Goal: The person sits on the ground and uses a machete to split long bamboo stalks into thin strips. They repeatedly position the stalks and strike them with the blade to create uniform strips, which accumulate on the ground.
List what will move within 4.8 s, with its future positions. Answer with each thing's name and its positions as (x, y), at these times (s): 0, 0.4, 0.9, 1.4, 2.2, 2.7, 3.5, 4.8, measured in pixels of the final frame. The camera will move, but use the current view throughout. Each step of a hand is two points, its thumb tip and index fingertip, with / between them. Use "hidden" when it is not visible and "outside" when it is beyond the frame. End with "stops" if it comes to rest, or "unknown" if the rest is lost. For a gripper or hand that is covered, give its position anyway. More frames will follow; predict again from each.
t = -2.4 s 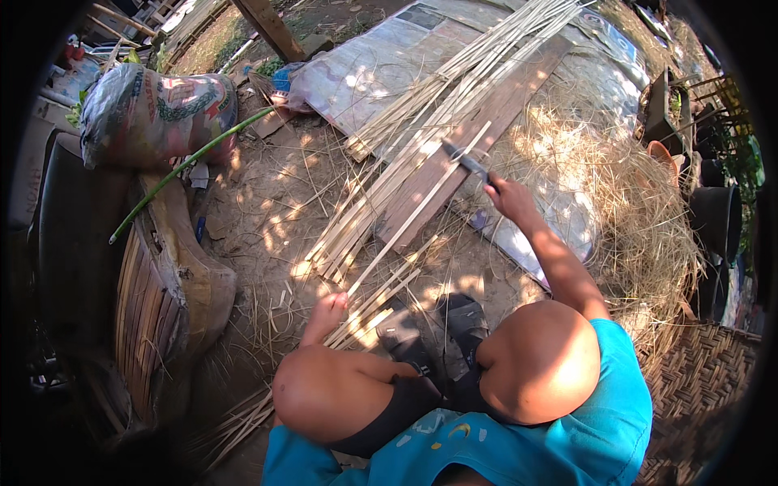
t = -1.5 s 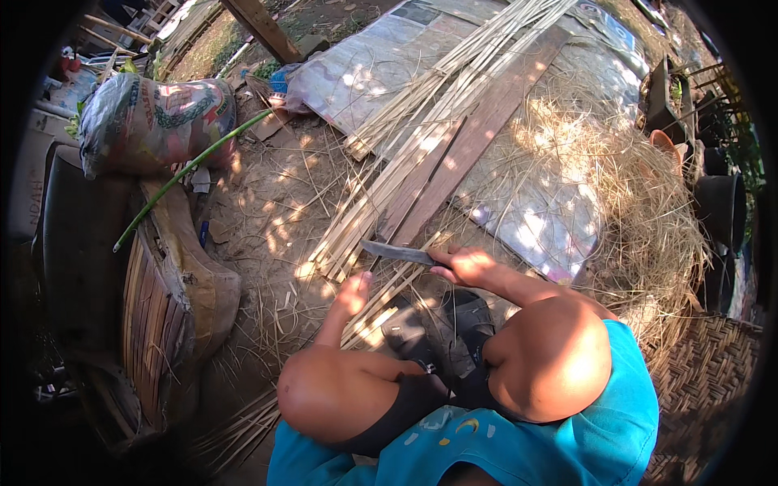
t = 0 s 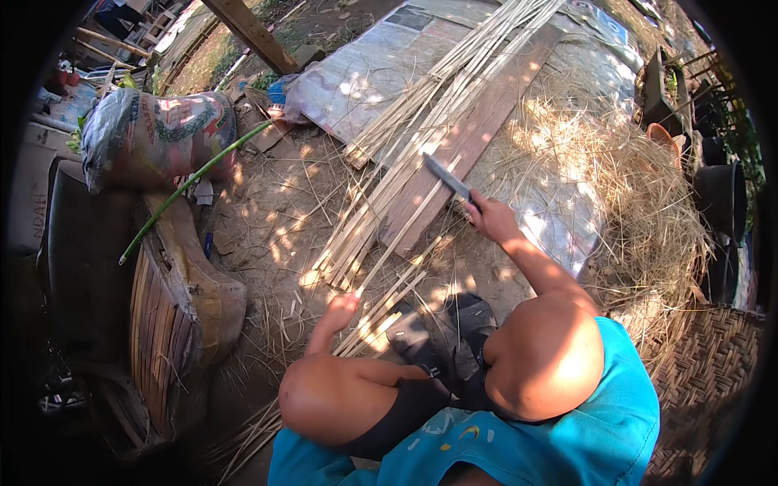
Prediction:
machete with dark handle: (453, 183) (482, 184) (464, 206) (467, 206) (437, 274) (430, 237) (414, 263) (437, 187)
thin bamboo strip: hidden hidden (397, 138) (372, 57) (474, 132) (492, 149) (492, 159) (468, 131)
left hand: (356, 298)/(356, 309) (314, 354)/(311, 353) (334, 234)/(334, 232) (269, 185)/(259, 180) (460, 163)/(453, 169) (478, 163)/(471, 156) (477, 181)/(473, 176) (463, 148)/(458, 146)
right hand: (473, 207)/(478, 202) (492, 199)/(496, 192) (481, 228)/(485, 216) (481, 232)/(487, 219) (449, 290)/(443, 288) (454, 266)/(451, 270) (445, 299)/(438, 292) (445, 251)/(444, 249)

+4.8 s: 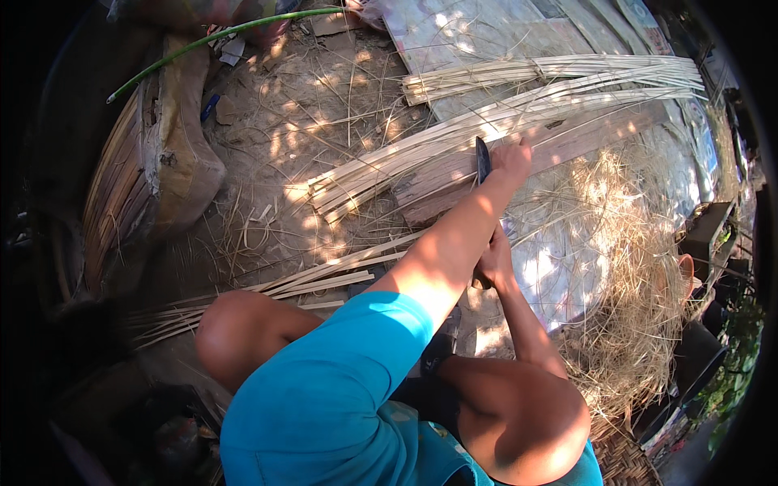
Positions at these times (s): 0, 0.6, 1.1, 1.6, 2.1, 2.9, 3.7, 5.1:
machete with dark handle: (484, 176) (345, 295) (418, 227) (420, 239) (470, 220) (433, 220) (397, 235) (603, 170)
thin bamboo strip: (541, 140) (538, 147) (535, 145) (502, 144) (508, 161) (521, 157) (485, 165) (446, 177)
left hand: (527, 152)/(523, 146) (533, 152)/(523, 153) (533, 151)/(521, 157) (507, 151)/(496, 146) (381, 228)/(373, 223) (358, 231)/(357, 245) (360, 237)/(349, 240) (270, 267)/(266, 279)
right hand: (456, 244)/(454, 239) (410, 305)/(411, 275) (432, 276)/(440, 247) (425, 257)/(424, 260) (465, 247)/(473, 237) (487, 229)/(496, 216) (478, 221)/(488, 212) (594, 187)/(598, 192)

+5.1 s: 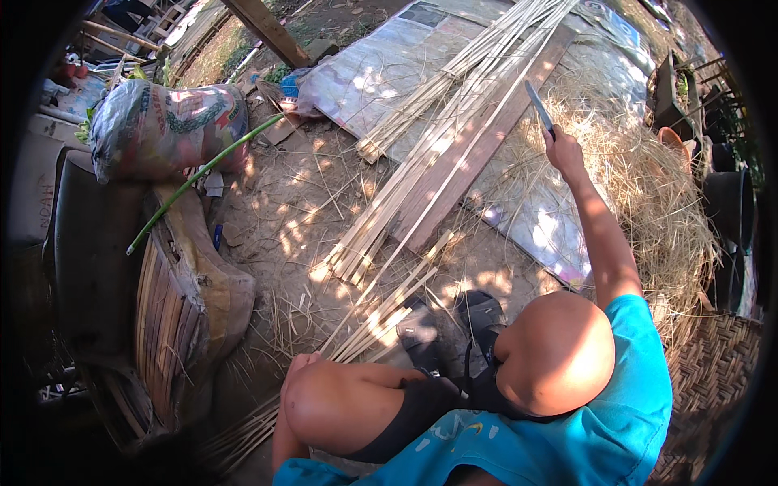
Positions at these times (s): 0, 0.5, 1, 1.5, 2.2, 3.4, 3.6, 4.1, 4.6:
machete with dark handle: (543, 117) (468, 189) (502, 158) (528, 148) (407, 271) (519, 152) (409, 270) (405, 271) (427, 255)
thin bamboo strip: (433, 202) (458, 175) (447, 196) (448, 207) (421, 215) (428, 218) (423, 214) (420, 211) (436, 198)
left hand: (324, 341)/(325, 354) (363, 289)/(366, 304) (354, 309)/(354, 323) (339, 321)/(338, 335) (380, 286)/(373, 285) (345, 321)/(344, 326) (377, 283)/(369, 288) (344, 301)/(349, 319) (381, 269)/(382, 283)
right hand: (545, 135)/(552, 137) (479, 215)/(483, 204) (501, 191)/(506, 181) (533, 167)/(540, 167) (451, 264)/(451, 244) (522, 174)/(528, 171) (446, 275)/(444, 256) (452, 255)/(453, 241) (475, 224)/(476, 211)

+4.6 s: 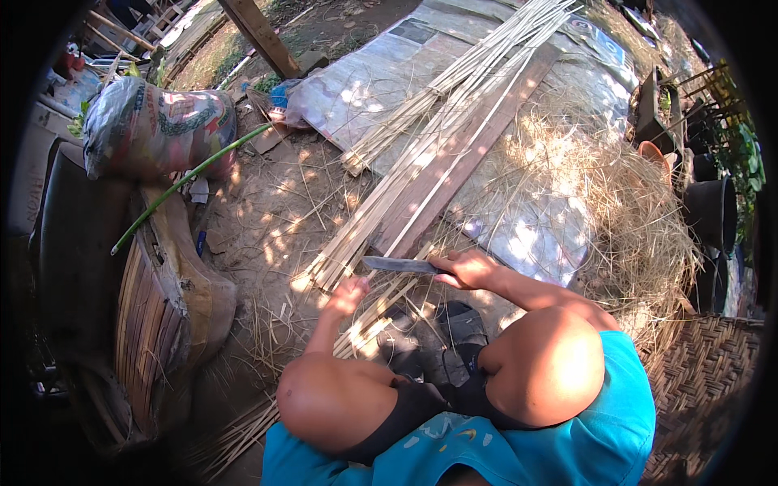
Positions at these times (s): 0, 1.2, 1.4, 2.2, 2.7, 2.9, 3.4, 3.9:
machete with dark handle: (410, 266) (504, 158) (413, 248) (407, 250) (408, 251) (458, 189) (411, 256) (450, 206)
thin bamboo strip: (419, 210) (411, 220) (400, 227) (382, 254) (378, 268) (366, 285) (367, 279) (361, 297)
left hand: (364, 279)/(365, 293) (341, 309)/(338, 316) (342, 311)/(341, 321) (358, 299)/(350, 302) (340, 312)/(342, 331) (334, 319)/(335, 339) (354, 290)/(357, 306) (357, 301)/(356, 306)
right hand: (458, 236)/(459, 223) (511, 180)/(516, 180) (449, 259)/(447, 245) (441, 256)/(442, 242) (450, 246)/(453, 235) (471, 213)/(476, 205) (451, 238)/(455, 228) (462, 232)/(465, 222)

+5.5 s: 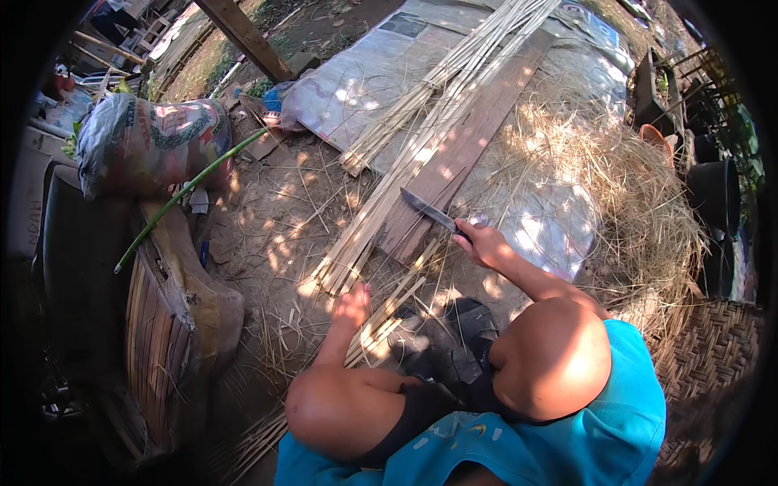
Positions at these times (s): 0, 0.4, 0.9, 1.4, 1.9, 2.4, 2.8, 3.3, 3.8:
machete with dark handle: (438, 216) (406, 265) (451, 193) (472, 190) (474, 191) (454, 234) (432, 247) (445, 254) (448, 186)
thin bamboo strip: (355, 301) (360, 301) (346, 317) (332, 351) hidden hidden hidden hidden hidden
thin bamboo strip: hidden hidden hidden hidden hidden hidden (407, 131) (387, 62) (480, 140)
left hand: (367, 286)/(359, 290) (372, 282)/(372, 295) (355, 301)/(354, 320) (348, 329)/(351, 342) (294, 371)/(291, 371) (318, 199)/(315, 195) (383, 177)/(385, 176) (359, 104)/(347, 108) (475, 149)/(470, 155)
right hand: (466, 224)/(469, 210) (446, 245)/(450, 232) (468, 220)/(471, 208) (484, 212)/(488, 202) (484, 211)/(485, 203) (459, 265)/(454, 255) (456, 273)/(457, 267) (451, 283)/(457, 268) (465, 229)/(466, 226)

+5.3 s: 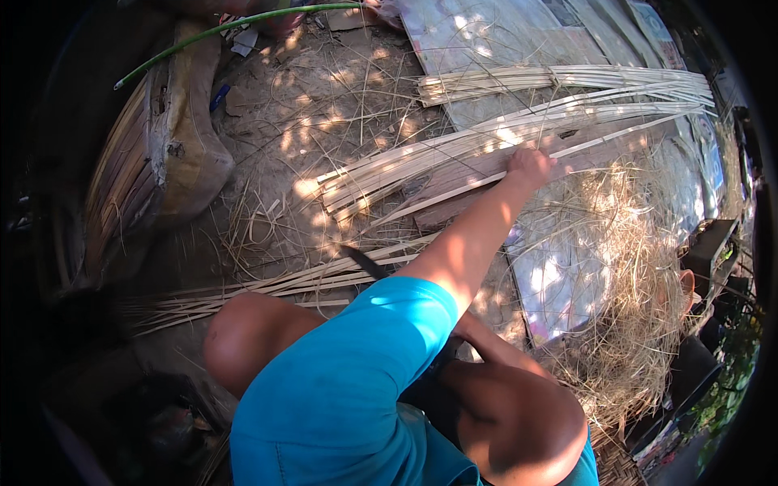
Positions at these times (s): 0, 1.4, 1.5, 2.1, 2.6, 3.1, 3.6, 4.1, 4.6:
machete with dark handle: (374, 269) (562, 200) (608, 218) (395, 246) (438, 208) (493, 202) (534, 199) (569, 198) (516, 195)
thin bamboo strip: (553, 156) (534, 182) (533, 179) (508, 171) (501, 166) (511, 182) (501, 183) (503, 173) (493, 182)
left hand: (555, 161)/(541, 164) (374, 237)/(364, 237) (376, 235)/(368, 237) (362, 241)/(352, 241) (336, 244)/(327, 254) (338, 244)/(328, 260) (337, 238)/(335, 246) (322, 241)/(317, 246) (335, 240)/(328, 246)
right hand: (420, 296)/(426, 267) (533, 231)/(539, 229) (578, 227)/(581, 230) (472, 239)/(480, 224) (487, 225)/(495, 216) (503, 229)/(509, 221) (506, 237)/(512, 225) (554, 221)/(556, 220) (512, 230)/(517, 226)

